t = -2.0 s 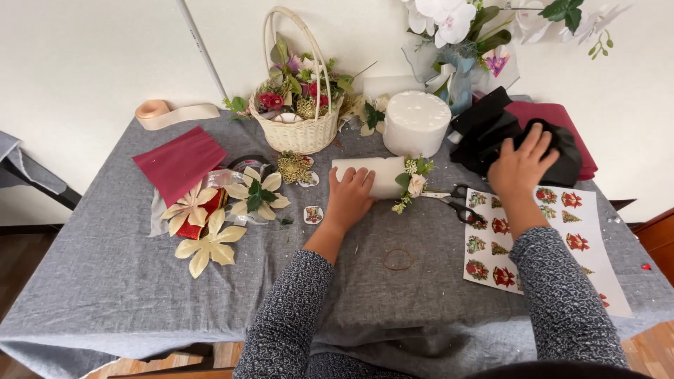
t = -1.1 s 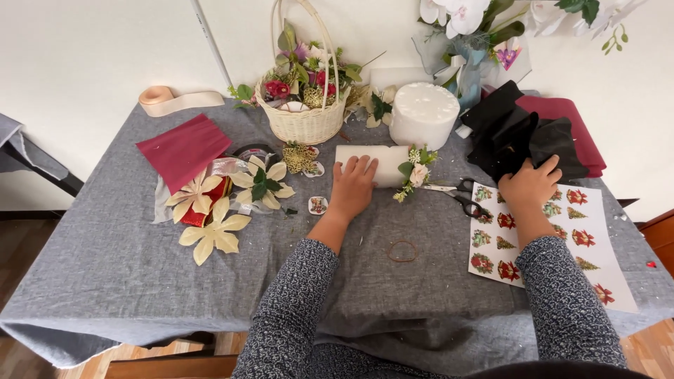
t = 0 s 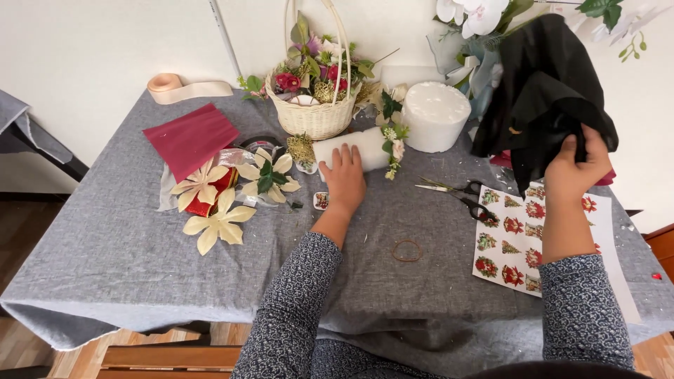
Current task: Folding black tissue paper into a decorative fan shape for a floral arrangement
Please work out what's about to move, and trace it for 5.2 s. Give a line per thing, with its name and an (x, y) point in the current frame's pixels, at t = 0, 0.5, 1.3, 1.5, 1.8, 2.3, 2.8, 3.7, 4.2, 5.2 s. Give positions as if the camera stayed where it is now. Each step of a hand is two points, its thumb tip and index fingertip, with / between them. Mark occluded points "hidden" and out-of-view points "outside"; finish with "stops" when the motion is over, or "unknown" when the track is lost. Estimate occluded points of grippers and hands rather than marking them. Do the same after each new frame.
black tissue paper sheet: (542, 100) (450, 121) (390, 156) (393, 154) (400, 167) (401, 170) (401, 169) (399, 174) (423, 157) (421, 176)
small gold twist tie: (515, 131) (490, 144) (429, 178) (430, 181) (428, 184) (424, 189) (497, 164) hidden hidden hidden
left hand: (359, 174)/(354, 146) (383, 170)/(382, 148) (394, 184)/(413, 167) (394, 185)/(408, 168) (409, 173)/(409, 191) (387, 176)/(396, 176) (379, 167)/(367, 153) (397, 195)/(388, 179) (372, 171)/(349, 157) (373, 175)/(363, 172)
right hand: (576, 136)/(581, 120) (490, 150)/(491, 130) (447, 172)/(434, 183) (419, 180)/(419, 183) (402, 191)/(397, 199) (420, 192)/(414, 194) (484, 176)/(484, 172) (437, 183)/(452, 149) (490, 162)/(525, 155) (558, 165)/(555, 146)

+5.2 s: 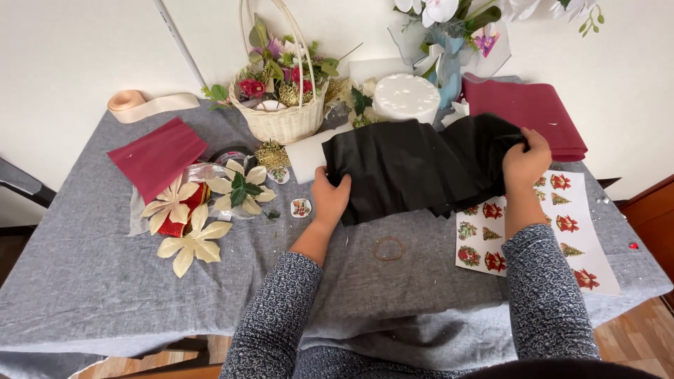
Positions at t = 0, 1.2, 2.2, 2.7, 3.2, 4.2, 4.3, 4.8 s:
white foam cylinder with flower sprig: (317, 153) (334, 144) (350, 112) (343, 115) stops
black tissue paper sheet: (395, 171) (400, 181) (392, 186) (384, 191) (377, 188) (380, 207) (382, 214) (375, 224)
left hand: (345, 175)/(336, 172) (324, 175)/(298, 142) (350, 145)/(318, 123) (337, 149)/(325, 154) (357, 166)/(351, 150) (330, 173)/(338, 165) (328, 185)/(339, 177) (329, 164)/(320, 166)
right hand: (527, 146)/(522, 128) (379, 188)/(388, 160) (374, 200)/(367, 179) (375, 203)/(355, 205) (414, 157)/(427, 138) (410, 184)/(402, 163) (414, 199)/(399, 182) (418, 161)/(424, 178)

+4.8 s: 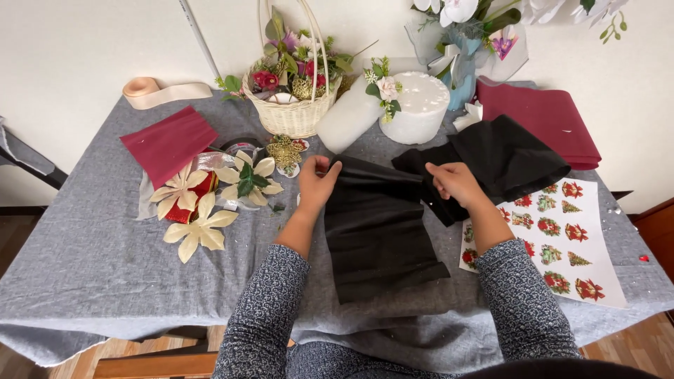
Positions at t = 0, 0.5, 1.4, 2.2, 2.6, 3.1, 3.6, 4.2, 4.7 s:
left hand: (338, 163)/(328, 164) (349, 183)/(356, 157) (345, 168)/(349, 159) (346, 169)/(342, 159) (345, 177)/(343, 160) (367, 196)/(352, 161) (368, 199)/(365, 161) (356, 180)/(347, 167) (344, 168)/(346, 172)
right hand: (428, 164)/(433, 181) (415, 170)/(415, 176) (413, 175)/(421, 156) (415, 179)/(416, 166) (409, 191)/(410, 165) (399, 187)/(407, 166) (399, 182)/(407, 162) (415, 177)/(422, 155) (424, 164)/(425, 173)

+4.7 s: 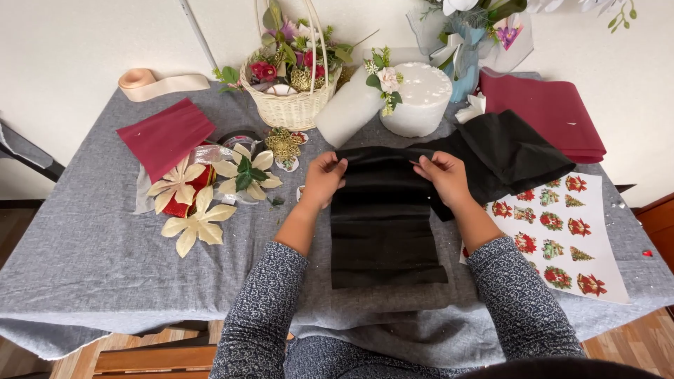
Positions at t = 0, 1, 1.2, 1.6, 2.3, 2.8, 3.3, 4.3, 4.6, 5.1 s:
left hand: (343, 162)/(344, 166) (356, 176)/(335, 142) (349, 173)/(349, 141) (354, 165)/(357, 169) (359, 173)/(355, 172) (357, 173)/(348, 173) (349, 166)/(350, 164) (353, 173)/(350, 157) (352, 167)/(353, 165) (351, 174)/(352, 174)
right hand: (424, 158)/(426, 167) (420, 166)/(425, 171) (420, 166)/(423, 170) (416, 165)/(417, 167) (417, 166)/(428, 163) (419, 159)/(421, 159) (435, 161)/(416, 150) (414, 170)/(415, 156) (418, 166)/(417, 159) (417, 178)/(416, 172)

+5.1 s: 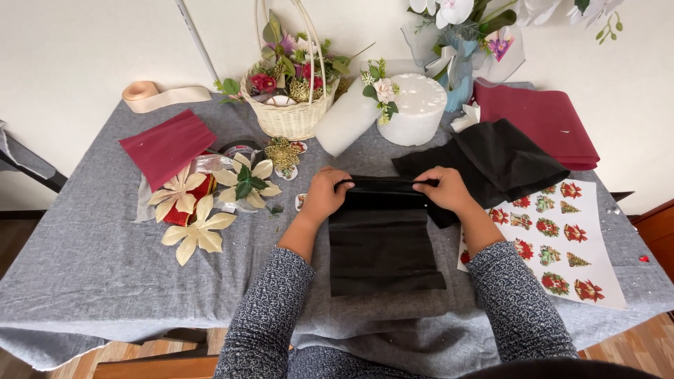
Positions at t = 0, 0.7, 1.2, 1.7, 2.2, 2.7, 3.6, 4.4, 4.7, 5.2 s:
black tissue paper sheet: (382, 231) (381, 233) (384, 226) (385, 228) (381, 224) (379, 219) (380, 214) (384, 190) (388, 196) (390, 201)
left hand: (351, 182)/(352, 182) (347, 184)/(335, 169) (346, 176)/(345, 167) (361, 186)/(360, 175) (352, 173)/(358, 162) (353, 189)/(351, 179) (359, 183)/(367, 172) (372, 223)/(382, 213) (370, 237)/(379, 233) (373, 236)/(384, 234)
right hand: (417, 186)/(415, 180) (414, 187)/(412, 176) (420, 178)/(419, 163) (406, 191)/(404, 172) (414, 172)/(416, 166) (410, 188)/(407, 181) (363, 227)/(352, 224) (404, 177)/(400, 157) (439, 153)/(429, 143) (397, 157)/(436, 144)

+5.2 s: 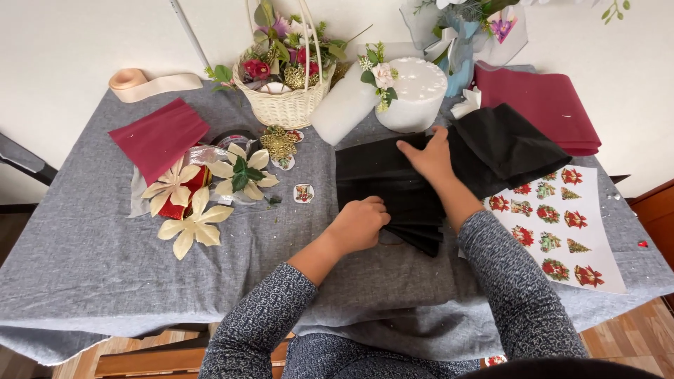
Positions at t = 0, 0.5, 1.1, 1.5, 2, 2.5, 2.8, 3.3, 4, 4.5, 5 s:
black tissue paper sheet: (390, 188) (390, 183) (388, 188) (388, 188) (380, 173) (382, 179) (383, 178) stops
left hand: (373, 225)/(384, 222) (376, 224)/(388, 221) (375, 223)/(388, 221) (373, 227)/(387, 220) (369, 211)/(373, 204) (374, 230)/(375, 214) (367, 209)/(370, 210) (366, 199)/(369, 194) (372, 215)/(381, 202) (397, 238)/(384, 196) (395, 246)/(375, 194)
right hand: (397, 143)/(436, 129) (405, 146)/(406, 125) (367, 178)/(353, 163) (373, 172)/(375, 149) (388, 201)/(378, 184) (400, 226)/(401, 225) (403, 209)/(396, 201) (402, 197)/(400, 199) (396, 198)/(394, 191) (370, 233)/(367, 192) (373, 229)/(379, 189)

